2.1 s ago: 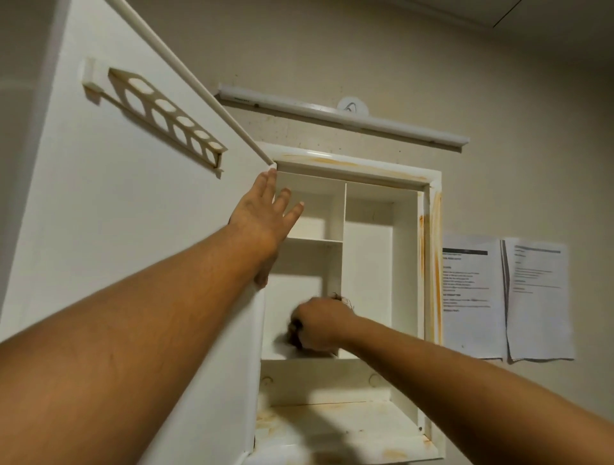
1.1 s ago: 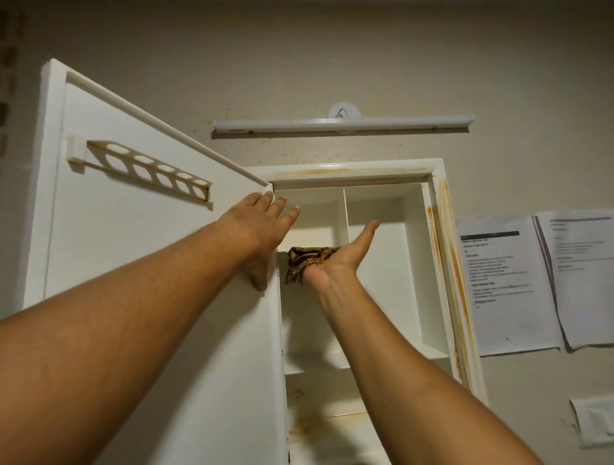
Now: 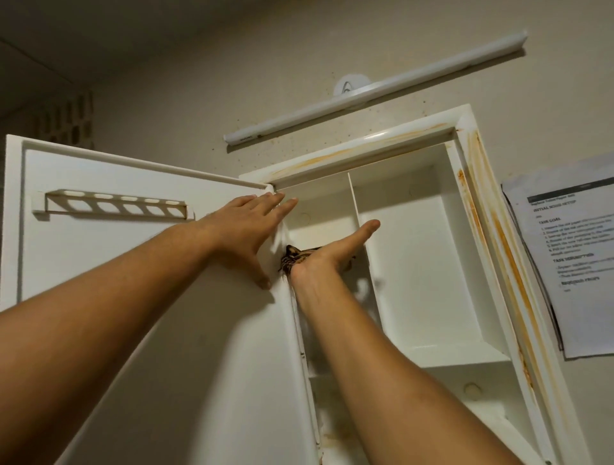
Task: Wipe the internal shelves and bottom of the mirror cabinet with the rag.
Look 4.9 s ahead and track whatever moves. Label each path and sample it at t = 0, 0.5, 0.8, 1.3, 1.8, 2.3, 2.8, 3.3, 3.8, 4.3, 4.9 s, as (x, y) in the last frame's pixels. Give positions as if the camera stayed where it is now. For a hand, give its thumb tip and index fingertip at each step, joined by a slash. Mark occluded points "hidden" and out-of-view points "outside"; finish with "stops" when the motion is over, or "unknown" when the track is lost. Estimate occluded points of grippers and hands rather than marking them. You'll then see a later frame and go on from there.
dark brown patterned rag: (299, 257) (316, 255) (319, 264) (310, 268) (301, 278) (301, 281) (302, 284) (313, 314) (308, 279) (307, 264) (304, 283)
right hand: (371, 211)/(340, 240) (384, 204)/(348, 224) (359, 225)/(338, 235) (310, 291)/(308, 272) (310, 289)/(302, 288) (304, 294)/(284, 277) (314, 289)/(302, 282) (332, 314)/(328, 307) (313, 284)/(309, 274) (306, 267)/(317, 257) (311, 274)/(309, 278)

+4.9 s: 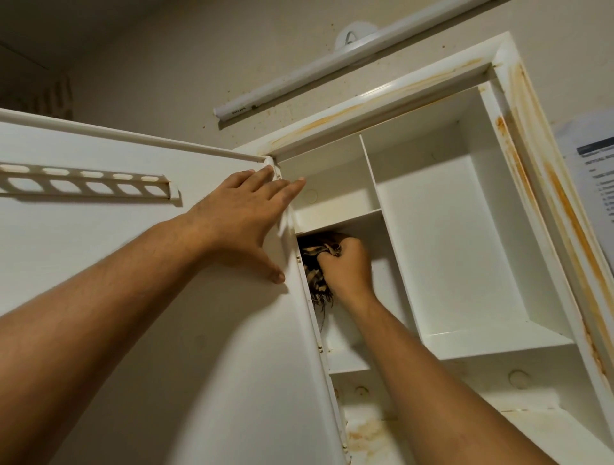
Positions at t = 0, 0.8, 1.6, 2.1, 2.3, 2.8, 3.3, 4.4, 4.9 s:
dark brown patterned rag: (316, 267) (334, 339) (334, 340) (330, 330) (351, 346) (337, 344) (343, 353) (367, 353) (346, 380)
left hand: (289, 273)/(304, 167) (289, 275)/(304, 169) (294, 275)/(304, 168) (296, 280)/(304, 174) (296, 278)/(303, 172) (299, 278)/(304, 174) (300, 279)/(305, 176) (298, 283)/(302, 181) (302, 284)/(303, 183)
right hand: (323, 256)/(321, 261) (335, 300)/(333, 294) (346, 337)/(333, 331) (347, 342)/(332, 327) (342, 325)/(341, 324) (352, 351)/(334, 340) (355, 350)/(355, 349) (379, 342)/(390, 345) (362, 385)/(341, 381)

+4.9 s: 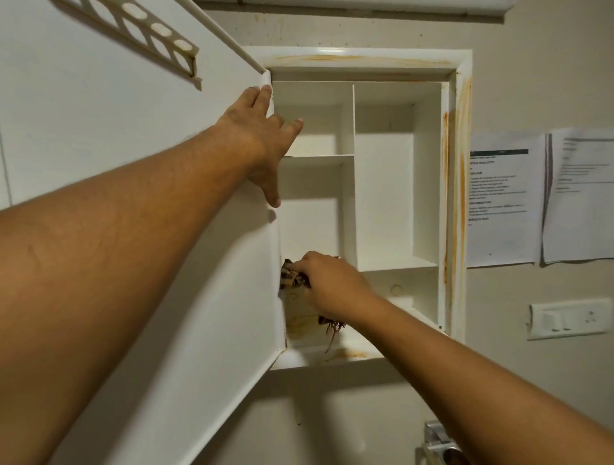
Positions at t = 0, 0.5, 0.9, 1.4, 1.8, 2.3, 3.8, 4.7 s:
dark brown patterned rag: (299, 281) (299, 267) (329, 274) (335, 198) (322, 263) (340, 271) (335, 280) (333, 287)
left hand: (279, 201)/(296, 111) (278, 204)/(295, 117) (279, 202)/(294, 114) (280, 205)/(295, 118) (279, 203)/(295, 116) (283, 204)/(296, 117) (279, 208)/(295, 120) (285, 227)/(299, 143)
right hand: (313, 284)/(294, 282) (301, 263)/(300, 261) (321, 258)/(331, 262) (334, 188)/(328, 190) (331, 249)/(335, 251) (338, 264)/(344, 271) (320, 264)/(331, 267) (360, 292)/(349, 275)

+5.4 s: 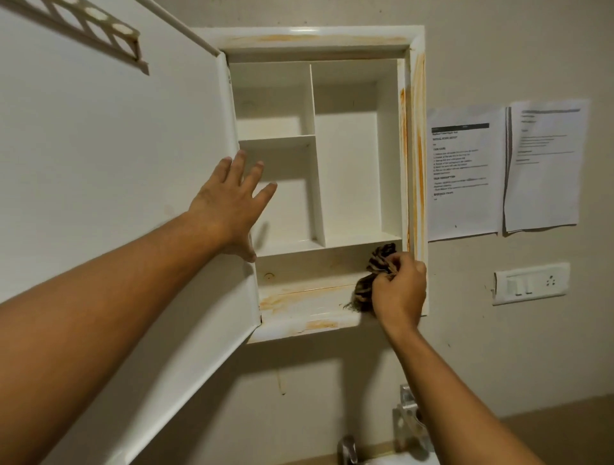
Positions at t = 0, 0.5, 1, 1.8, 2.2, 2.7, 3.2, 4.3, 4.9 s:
dark brown patterned rag: (374, 276) (313, 258) (273, 267) (278, 281) (264, 279) (272, 281) (343, 281) (312, 290) (376, 283)
left hand: (260, 256)/(272, 173) (262, 260)/(275, 173) (259, 261)/(277, 177) (257, 264)/(275, 179) (258, 263)/(274, 179) (257, 264)/(271, 179) (259, 265)/(273, 180) (264, 262)/(277, 177) (279, 251)/(302, 168)
right hand: (390, 276)/(390, 261) (300, 272)/(300, 262) (281, 279)/(275, 272) (283, 293)/(276, 291) (277, 290)/(267, 291) (279, 292)/(276, 291) (347, 285)/(354, 286) (314, 289)/(321, 293) (329, 285)/(343, 290)

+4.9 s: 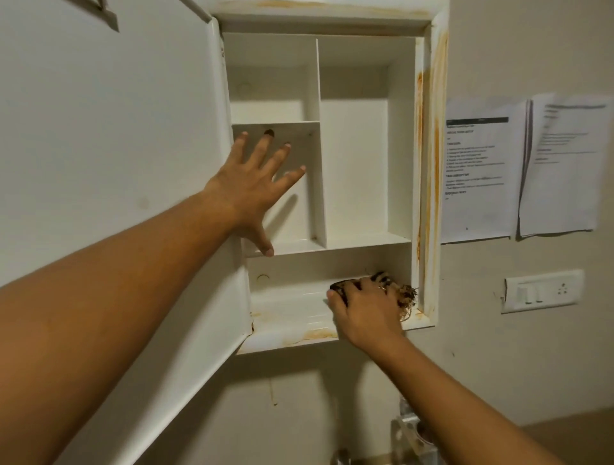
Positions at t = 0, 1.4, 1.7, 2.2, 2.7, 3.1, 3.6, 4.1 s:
dark brown patterned rag: (382, 289) (271, 308) (268, 315) (261, 303) (312, 296) (351, 288) (331, 296) (352, 288)
right hand: (330, 291)/(345, 295) (277, 299)/(273, 299) (275, 307)/(263, 312) (260, 301)/(253, 304) (331, 302)/(323, 292) (360, 290)/(362, 280) (356, 301)/(353, 290) (365, 296)/(365, 283)

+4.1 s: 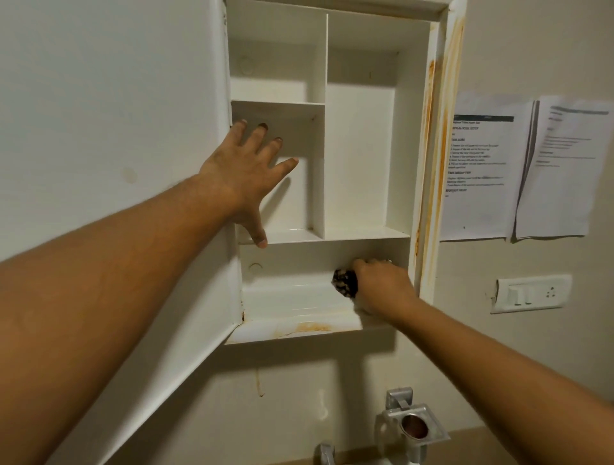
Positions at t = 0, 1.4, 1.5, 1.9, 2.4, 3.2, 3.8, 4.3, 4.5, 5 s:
dark brown patterned rag: (346, 282) (318, 266) (312, 260) (244, 269) (247, 285) (268, 296) (352, 253) (374, 245) (319, 251) (387, 249)
left hand: (267, 242)/(297, 151) (272, 240)/(290, 145) (272, 240)/(289, 143) (272, 240)/(287, 144) (273, 240)/(286, 146) (274, 239)/(287, 152) (299, 192)/(292, 146) (295, 208)/(292, 154) (290, 230)/(291, 154) (273, 243)/(292, 157)
right hand: (359, 290)/(360, 277) (331, 270)/(323, 270) (317, 264)/(306, 261) (256, 280)/(248, 274) (258, 299)/(255, 296) (260, 276)/(250, 282) (409, 238)/(372, 259) (423, 216)/(373, 215) (424, 210)/(364, 224) (480, 221)/(411, 241)

